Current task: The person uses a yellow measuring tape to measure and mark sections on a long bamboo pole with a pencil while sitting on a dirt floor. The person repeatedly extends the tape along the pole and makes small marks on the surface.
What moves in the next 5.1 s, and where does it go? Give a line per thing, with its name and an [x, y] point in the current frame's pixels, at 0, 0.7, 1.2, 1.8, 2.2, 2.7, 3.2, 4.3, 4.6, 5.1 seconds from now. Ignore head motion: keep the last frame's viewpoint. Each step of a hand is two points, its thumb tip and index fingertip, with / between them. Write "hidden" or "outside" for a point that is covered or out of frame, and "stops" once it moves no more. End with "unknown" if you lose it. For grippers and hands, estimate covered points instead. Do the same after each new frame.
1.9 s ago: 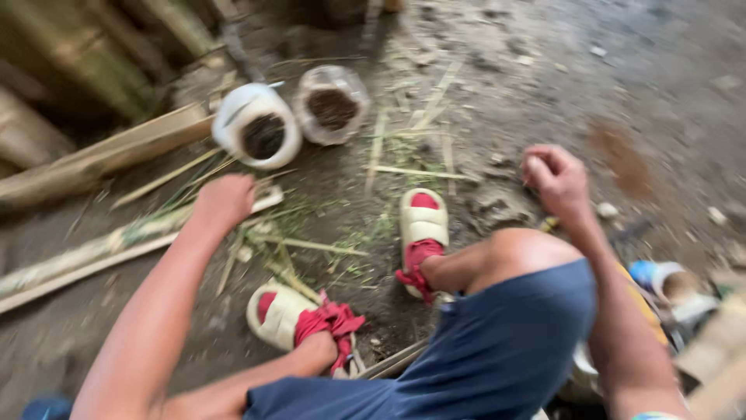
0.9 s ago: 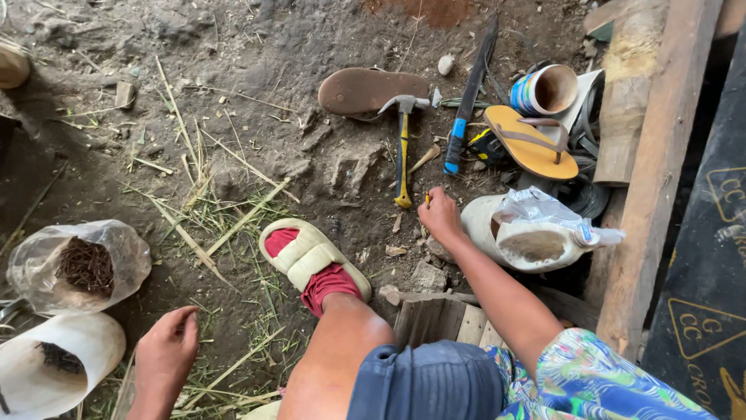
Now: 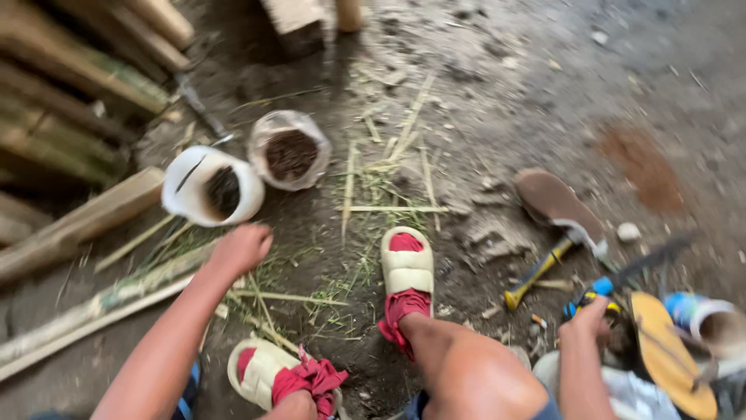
black and yellow tape measure: [594, 309] [207, 259] [173, 259] [215, 270] [229, 282] [222, 278] [178, 302] [205, 275] [235, 252] [264, 251]
long green split bamboo pole: [111, 301] [111, 301] [111, 301] [111, 301] [111, 301] [105, 329] [100, 322] [151, 278] [178, 257] [182, 231]
left hand: [269, 238]/[266, 241] [199, 242]/[231, 240] [158, 247]/[183, 242] [201, 260]/[215, 260] [210, 276]/[222, 274] [196, 273]/[217, 273] [152, 289]/[185, 282] [184, 260]/[205, 259] [217, 240]/[234, 242] [262, 223]/[269, 233]
right hand: [600, 287]/[589, 300] [219, 270]/[190, 236] [216, 201]/[235, 204] [206, 223]/[212, 219] [225, 238]/[229, 228] [234, 263]/[215, 242] [199, 265]/[180, 254] [358, 165]/[356, 158] [371, 152]/[357, 134] [354, 163]/[354, 163]

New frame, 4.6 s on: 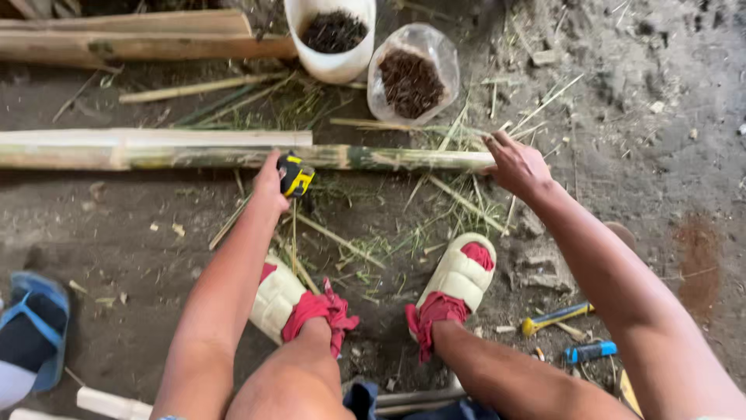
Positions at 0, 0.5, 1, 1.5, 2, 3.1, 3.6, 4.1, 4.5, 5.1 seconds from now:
black and yellow tape measure: [295, 176] [341, 203] [408, 183] [378, 156] [372, 155] [381, 200] [358, 209] [279, 173] [291, 169] [293, 174]
short yellow pencil: hidden hidden hidden [439, 136] hidden hidden hidden [532, 191] [519, 201] [521, 202]
long green split bamboo pole: [251, 157] [274, 146] stops
clear plastic bag of rusty nails: [413, 77] [413, 77] [413, 77] [422, 48] [432, 38] stops
left hand: [276, 149]/[290, 159] [350, 171]/[346, 182] [405, 153]/[397, 156] [377, 142]/[387, 137] [366, 129]/[400, 146] [413, 169]/[401, 136] [398, 209]/[400, 174] [319, 152]/[299, 159] [322, 142]/[298, 145] [325, 148]/[299, 147]
right hand: [495, 170]/[493, 144] [486, 177]/[481, 175] [410, 198]/[409, 164] [427, 85]/[419, 95] [395, 185]/[398, 126] [394, 214]/[387, 171] [397, 211]/[400, 197] [525, 149]/[524, 149] [518, 153]/[524, 151] [523, 156]/[527, 156]

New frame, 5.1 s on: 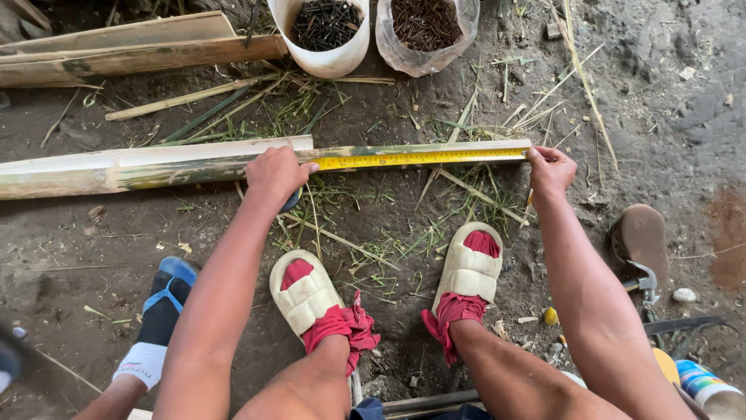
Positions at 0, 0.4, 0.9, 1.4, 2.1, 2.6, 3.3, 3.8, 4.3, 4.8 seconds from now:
black and yellow tape measure: [287, 196] [288, 196] [285, 193] [286, 189] [285, 192] [287, 190] [289, 194] [289, 189] [264, 198] [268, 208]
short yellow pencil: [529, 198] [539, 199] [423, 149] [421, 128] [413, 134] [414, 133] [414, 135] [416, 144] [418, 153] [409, 150]
long green split bamboo pole: [262, 167] [262, 167] [262, 167] [262, 167] [262, 167] [262, 167] [262, 167] [262, 167] [289, 161] [307, 168]
left hand: [317, 168]/[290, 169] [317, 171]/[290, 169] [314, 169]/[287, 166] [312, 166]/[288, 161] [313, 165]/[286, 163] [313, 164]/[287, 160] [316, 165]/[289, 163] [314, 161]/[290, 159] [297, 171]/[266, 173] [294, 177]/[269, 179]
right hand: [530, 150]/[533, 149] [530, 153]/[538, 151] [415, 98]/[419, 148] [402, 127]/[406, 125] [398, 137]/[402, 138] [396, 136]/[402, 137] [398, 136]/[404, 137] [386, 147]/[378, 132] [421, 163]/[412, 142] [451, 145]/[464, 121]

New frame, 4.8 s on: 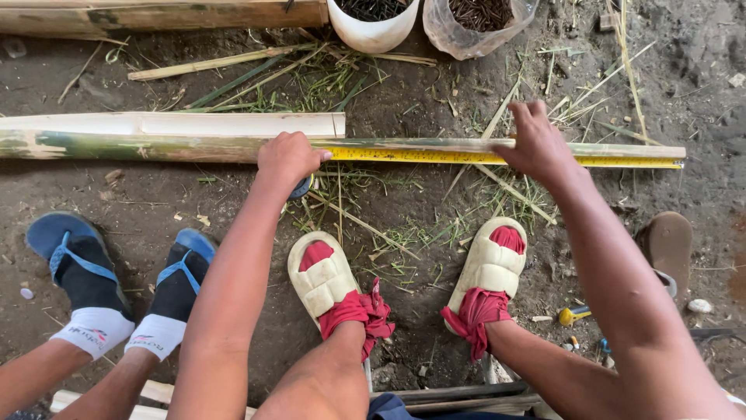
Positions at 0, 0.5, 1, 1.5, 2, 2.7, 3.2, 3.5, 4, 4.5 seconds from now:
black and yellow tape measure: [298, 186] [300, 186] [301, 186] [303, 186] [305, 188] [305, 185] [310, 183] stops
short yellow pencil: [452, 141] [444, 136] [446, 139] [446, 136] [454, 133] [487, 146] [509, 154] [511, 159] [436, 120] [440, 128]
long green split bamboo pole: [343, 148] [348, 150] [348, 150] [348, 150] [348, 150] [354, 150] [368, 141] [366, 143] [412, 141] [412, 141]
left hand: [330, 157]/[302, 155] [332, 159]/[304, 156] [332, 159]/[304, 155] [333, 159]/[305, 158] [334, 159]/[306, 157] [339, 158]/[304, 156] [345, 157]/[313, 158] [344, 156]/[316, 157] stops
right hand: [495, 141]/[511, 118] [426, 142]/[431, 139] [429, 146]/[434, 145] [431, 139]/[436, 140] [438, 135]/[440, 134] [399, 170]/[393, 135] [515, 161]/[510, 135] [516, 167]/[515, 138] [421, 123]/[426, 120] [422, 133]/[426, 130]

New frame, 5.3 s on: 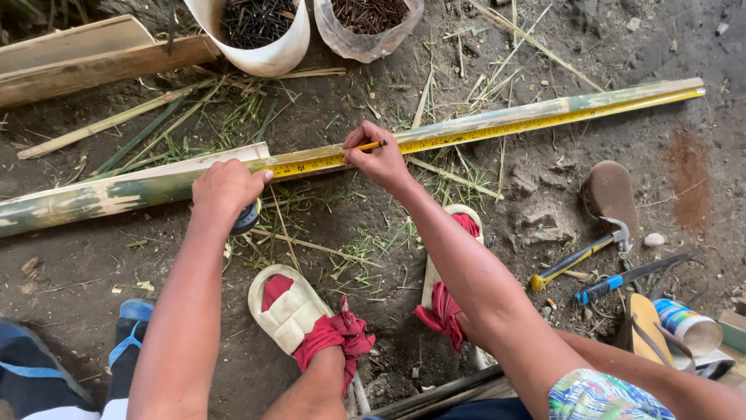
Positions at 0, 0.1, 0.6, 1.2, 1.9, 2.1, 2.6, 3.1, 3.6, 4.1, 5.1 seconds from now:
black and yellow tape measure: [245, 215] [244, 215] [246, 213] [246, 213] [249, 211] [250, 212] [240, 211] [154, 235] [221, 217] [236, 221] [238, 222]
short yellow pencil: [366, 146] [362, 141] [360, 127] [353, 131] [357, 127] [363, 119] [360, 138] [358, 158] [439, 139] [346, 129] [354, 132]
long green split bamboo pole: [338, 155] [338, 155] [338, 155] [338, 155] [338, 155] [338, 155] [256, 167] [242, 171] [272, 165] [258, 166] [258, 166]
left hand: [271, 174]/[241, 180] [272, 174]/[241, 178] [268, 178]/[240, 179] [269, 179]/[241, 181] [270, 179]/[244, 181] [270, 180]/[244, 180] [263, 181]/[228, 182] [187, 198]/[138, 187] [252, 184]/[208, 170] [254, 183]/[200, 156] [258, 182]/[214, 169]
right hand: [346, 153]/[352, 149] [348, 147]/[354, 143] [345, 141]/[349, 138] [341, 140]/[345, 136] [342, 137]/[347, 134] [345, 128]/[352, 125] [302, 184]/[288, 149] [361, 169]/[347, 132] [448, 143]/[434, 119] [339, 99]/[336, 136] [342, 145]/[344, 144]

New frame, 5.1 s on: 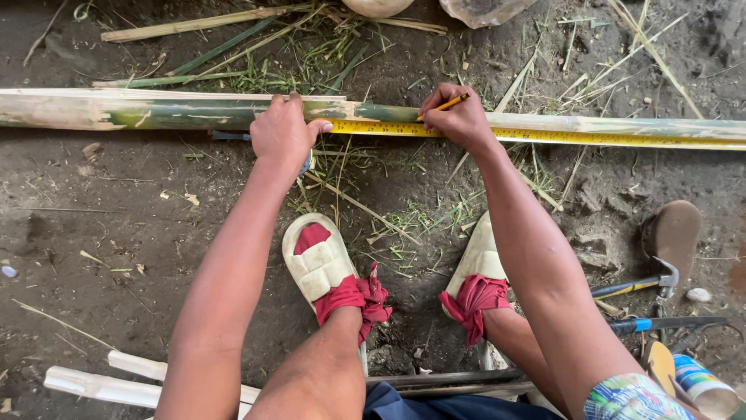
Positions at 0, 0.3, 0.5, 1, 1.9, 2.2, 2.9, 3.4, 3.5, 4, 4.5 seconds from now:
black and yellow tape measure: [301, 161] [303, 161] [305, 162] [304, 163] [267, 161] [274, 161] stops
short yellow pencil: [445, 106] [447, 106] [448, 105] [449, 101] [485, 133] [530, 142] [460, 118] [458, 116] [460, 113] [459, 113] [462, 100]
long green split bamboo pole: [373, 113] [373, 113] [373, 113] [373, 113] [339, 116] [353, 120] [378, 121] stops
left hand: [333, 128]/[293, 100] [334, 129]/[295, 97] [335, 129]/[296, 100] [335, 130]/[295, 96] [301, 129]/[268, 105] [299, 125]/[260, 105] [304, 132]/[270, 127] stops
right hand: [428, 116]/[430, 115] [426, 116]/[430, 116] [429, 116]/[431, 115] [426, 108]/[430, 107] [482, 140]/[482, 115] [524, 150]/[528, 109] [441, 124]/[448, 120] [442, 123]/[448, 121] [443, 121]/[449, 118] [443, 120]/[450, 116] [447, 99]/[453, 101]

